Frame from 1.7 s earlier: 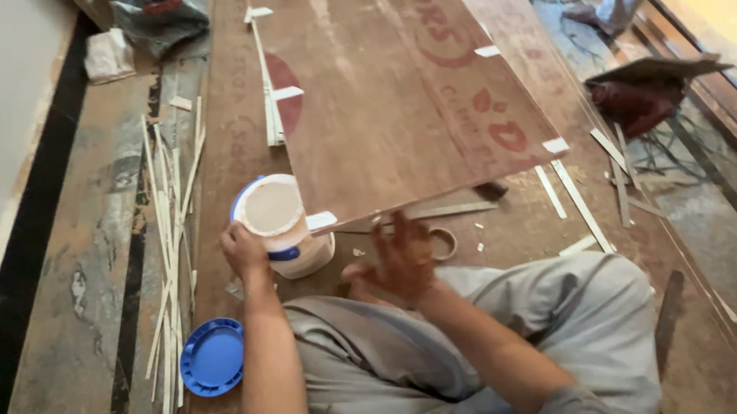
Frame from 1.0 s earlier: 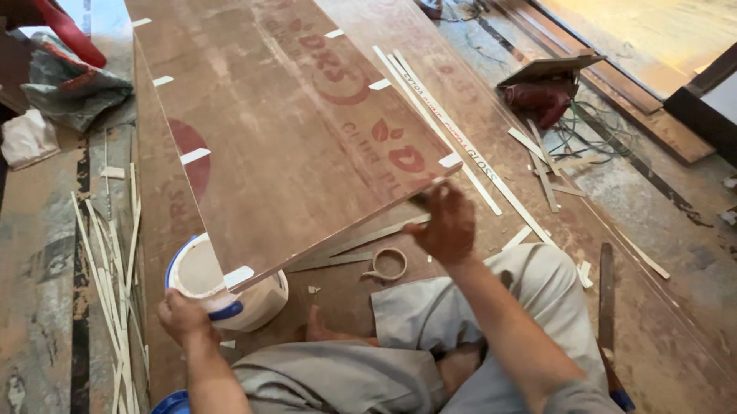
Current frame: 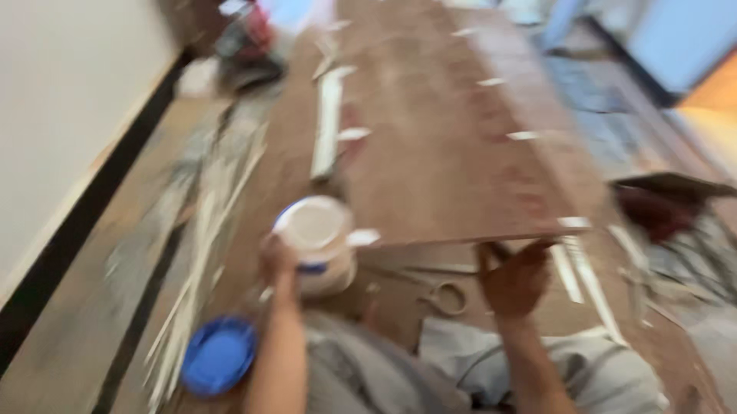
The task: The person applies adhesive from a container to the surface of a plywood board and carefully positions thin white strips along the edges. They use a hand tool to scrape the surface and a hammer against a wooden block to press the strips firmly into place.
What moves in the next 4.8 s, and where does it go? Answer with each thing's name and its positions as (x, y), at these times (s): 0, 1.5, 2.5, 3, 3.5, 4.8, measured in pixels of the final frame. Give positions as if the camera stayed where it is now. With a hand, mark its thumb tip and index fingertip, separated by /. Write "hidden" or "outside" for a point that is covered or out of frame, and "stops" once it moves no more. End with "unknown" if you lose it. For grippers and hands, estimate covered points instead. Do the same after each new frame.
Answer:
white plastic glue jar: (317, 244) (302, 265) (290, 249) (291, 239) (287, 236) (293, 216)
blue jar lid: (219, 355) (293, 232) (280, 215) (283, 210) (287, 210) (294, 199)
left hand: (281, 239)/(276, 243) (329, 258)/(322, 232) (283, 269)/(271, 206) (303, 245)/(275, 194) (292, 251)/(272, 192) (333, 280)/(300, 230)
right hand: (478, 244)/(553, 239) (420, 322)/(439, 286) (419, 322)/(441, 284) (425, 321)/(445, 287) (424, 325)/(447, 287) (441, 322)/(453, 291)

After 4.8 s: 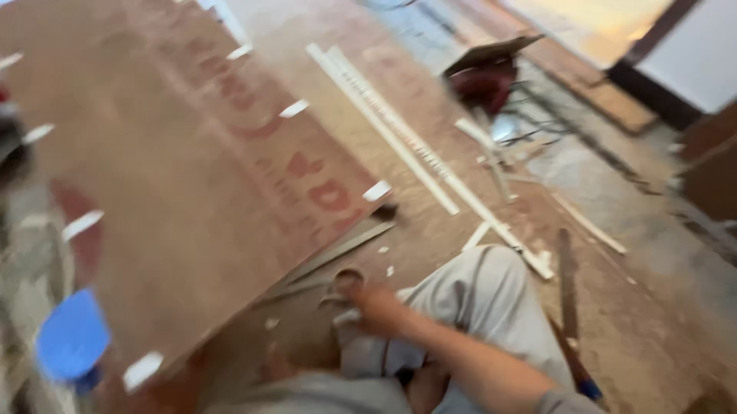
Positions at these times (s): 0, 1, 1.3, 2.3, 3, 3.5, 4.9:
white plastic glue jar: (86, 356) (127, 350) (102, 380) stops
blue jar lid: (73, 338) (103, 329) (83, 358) stops
masking tape roll: (348, 283) (354, 295) (346, 299) stops
thin edge banding strip: (340, 250) (340, 250) (340, 250) (307, 333) (273, 306) (254, 315) (274, 294)
left hand: (195, 376)/(107, 364) (153, 323)/(79, 321) (210, 350)/(160, 351) (228, 377)/(220, 365) (167, 388)/(151, 388) (161, 389)/(152, 392) (163, 388)/(128, 397)
right hand: (341, 325)/(338, 287) (354, 330)/(346, 289) (359, 291)/(355, 257) (367, 310)/(364, 297) (312, 290)/(301, 291) (313, 271)/(297, 274) (387, 208)/(404, 192)

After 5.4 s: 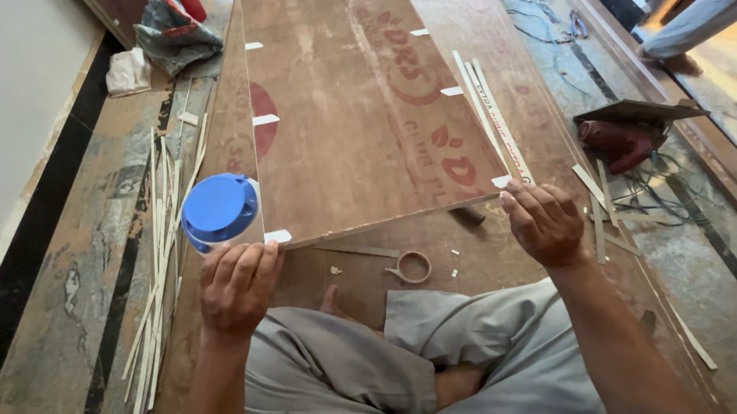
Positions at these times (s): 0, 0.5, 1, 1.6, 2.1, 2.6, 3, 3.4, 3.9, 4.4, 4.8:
left hand: (277, 252)/(272, 244) (323, 259)/(308, 234) (379, 235)/(387, 216) (377, 237)/(387, 216) (375, 232)/(385, 214) (376, 237)/(382, 214) (341, 247)/(304, 206) (264, 267)/(202, 235) (355, 244)/(289, 208) (276, 264)/(284, 249) (281, 263)/(281, 251)
right hand: (507, 201)/(508, 199) (461, 229)/(505, 189) (459, 222)/(538, 156) (415, 237)/(483, 172) (508, 205)/(584, 156) (411, 240)/(406, 231) (415, 237)/(408, 232) (413, 239)/(410, 238) (415, 241)/(408, 237) (418, 235)/(415, 233) (420, 243)/(414, 236)

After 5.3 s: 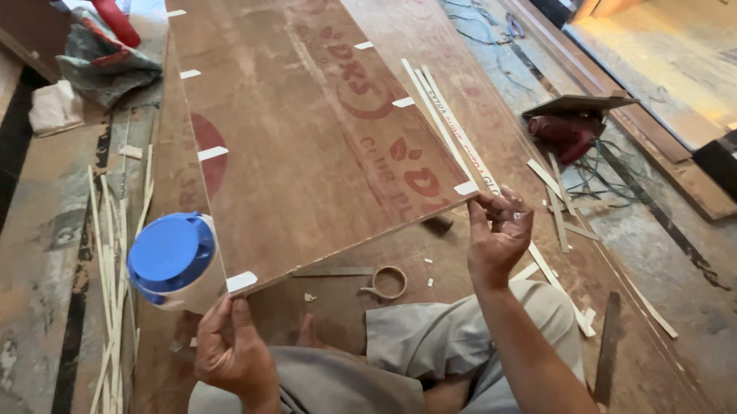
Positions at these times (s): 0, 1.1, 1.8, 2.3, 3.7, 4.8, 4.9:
left hand: (238, 300)/(227, 297) (245, 297)/(239, 288) (250, 297)/(233, 284) (246, 298)/(231, 296) (240, 297)/(237, 289) (245, 296)/(227, 296) (247, 294)/(231, 294)
right hand: (473, 204)/(501, 192) (478, 198)/(486, 203) (474, 200)/(486, 193) (478, 196)/(512, 178) (465, 200)/(465, 199) (471, 197)/(502, 178) (471, 198)/(503, 177)

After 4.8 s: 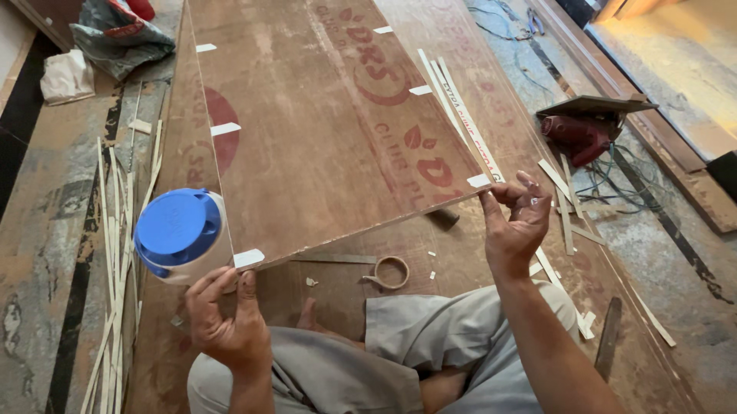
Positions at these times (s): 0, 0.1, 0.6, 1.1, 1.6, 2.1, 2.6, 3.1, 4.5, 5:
masking tape roll: (391, 273) (391, 273) (391, 273) (391, 273) (391, 273) (386, 262) (438, 276) (506, 227) (523, 213) (522, 210)
left hand: (250, 273)/(231, 272) (251, 272)/(236, 271) (244, 277)/(244, 265) (254, 273)/(233, 264) (249, 274)/(234, 276) (338, 285)/(327, 282) (424, 274)/(412, 262) (491, 183)/(487, 177) (489, 165)/(483, 160) (485, 168)/(481, 158)
right hand: (484, 192)/(517, 175) (483, 193)/(518, 174) (476, 195)/(477, 198) (475, 206)/(493, 197) (486, 195)/(523, 180) (384, 278)/(375, 257) (433, 295)/(436, 255) (489, 227)/(501, 212) (493, 210)/(505, 199) (493, 208)/(504, 198)

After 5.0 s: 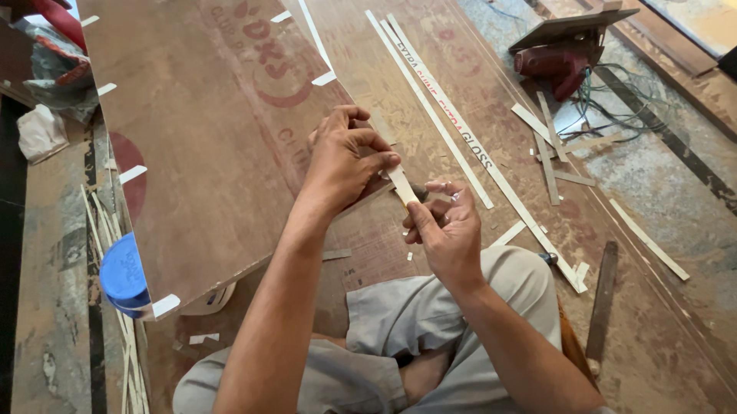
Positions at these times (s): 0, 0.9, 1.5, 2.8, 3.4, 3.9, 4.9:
masking tape roll: (417, 216) (413, 212) (408, 181) hidden hidden (350, 300) (224, 375)
left hand: (396, 162)/(389, 151) (390, 176)/(389, 153) (382, 179)/(380, 150) (381, 177)/(376, 151) (390, 179)/(378, 159) (333, 241)/(318, 220) (183, 337)/(172, 324)
right hand: (413, 204)/(428, 189) (410, 206)/(423, 189) (397, 180)/(399, 166) (378, 182)/(370, 169) (361, 185)/(362, 165) (389, 273)/(393, 235) (317, 324)/(321, 293)

